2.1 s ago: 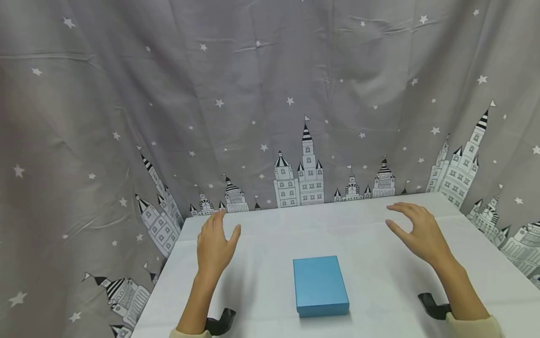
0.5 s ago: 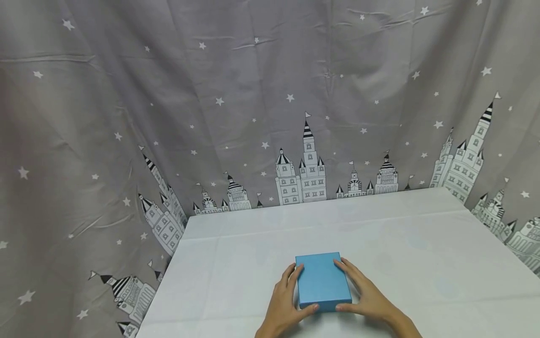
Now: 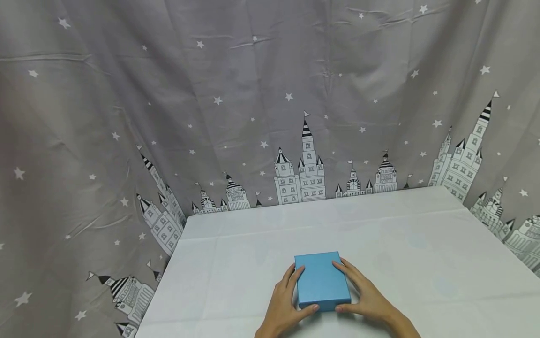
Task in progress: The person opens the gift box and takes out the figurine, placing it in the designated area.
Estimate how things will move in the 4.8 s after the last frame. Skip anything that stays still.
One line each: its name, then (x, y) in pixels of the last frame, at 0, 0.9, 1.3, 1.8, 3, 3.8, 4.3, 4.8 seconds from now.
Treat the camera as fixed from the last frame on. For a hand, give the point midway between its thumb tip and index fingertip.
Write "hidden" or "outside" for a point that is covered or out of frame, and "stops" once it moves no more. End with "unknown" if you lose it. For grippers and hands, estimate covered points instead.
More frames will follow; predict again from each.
blue gift box lid: (321, 279) (321, 278) (322, 276) (321, 270) (287, 264) (256, 254) (249, 262) (248, 277)
left hand: (300, 283) (300, 284) (299, 282) (298, 276) (262, 270) (223, 261) (219, 270) (226, 285)
right hand: (323, 283) (324, 283) (325, 282) (325, 275) (297, 265) (271, 256) (258, 260) (254, 281)

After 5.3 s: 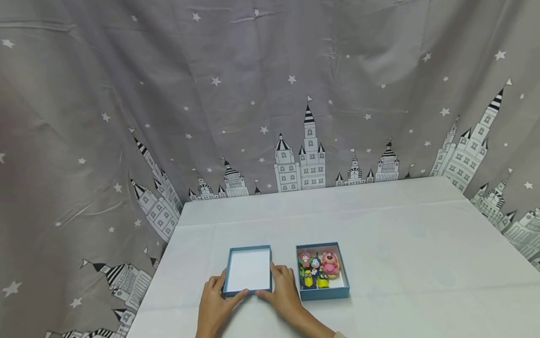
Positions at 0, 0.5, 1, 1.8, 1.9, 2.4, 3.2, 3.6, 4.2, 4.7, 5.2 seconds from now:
left hand: (226, 279) (227, 279) (227, 279) (234, 258) (248, 251) (288, 262) (296, 269) stops
right hand: (254, 275) (254, 275) (254, 276) (267, 266) (278, 259) (318, 255) (324, 268) (326, 267) (325, 267) (324, 266) (325, 259)

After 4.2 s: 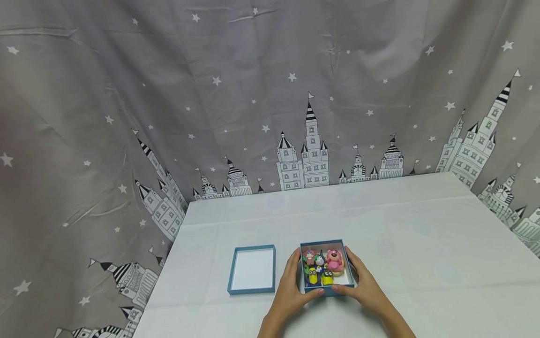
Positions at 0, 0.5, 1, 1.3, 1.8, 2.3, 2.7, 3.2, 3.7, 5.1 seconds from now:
right hand: (327, 265) (327, 264) (327, 257) (322, 244) (304, 245) (299, 252) (298, 253) (299, 254) (299, 253) (304, 254)

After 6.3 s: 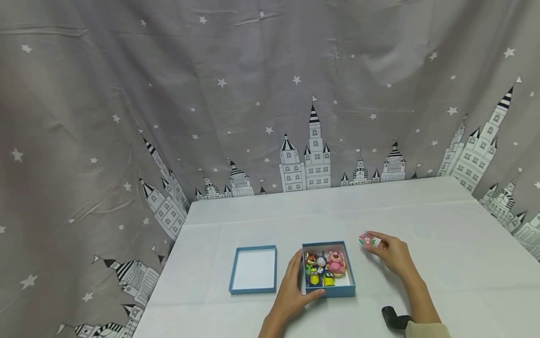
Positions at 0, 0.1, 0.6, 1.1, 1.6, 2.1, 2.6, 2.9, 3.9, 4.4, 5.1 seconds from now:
right hand: (356, 239) (358, 240) (360, 245) (360, 247) (361, 246) (362, 245) (349, 237) (331, 239) (303, 271) stops

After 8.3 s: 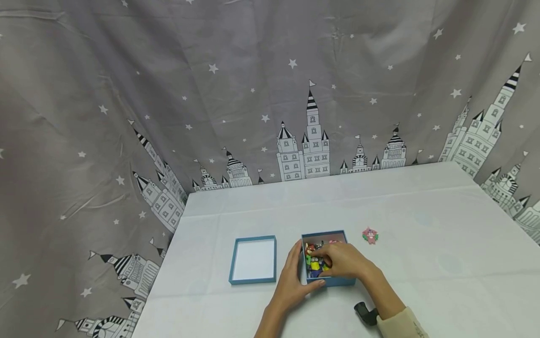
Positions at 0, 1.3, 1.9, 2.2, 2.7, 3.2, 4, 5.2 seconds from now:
yellow and blue minion figurine: (315, 266) (317, 261) (332, 248) (361, 233) (389, 231) (390, 232) stops
right hand: (304, 265) (305, 261) (322, 246) (351, 233) (378, 229) (380, 229) (380, 231) (364, 218)

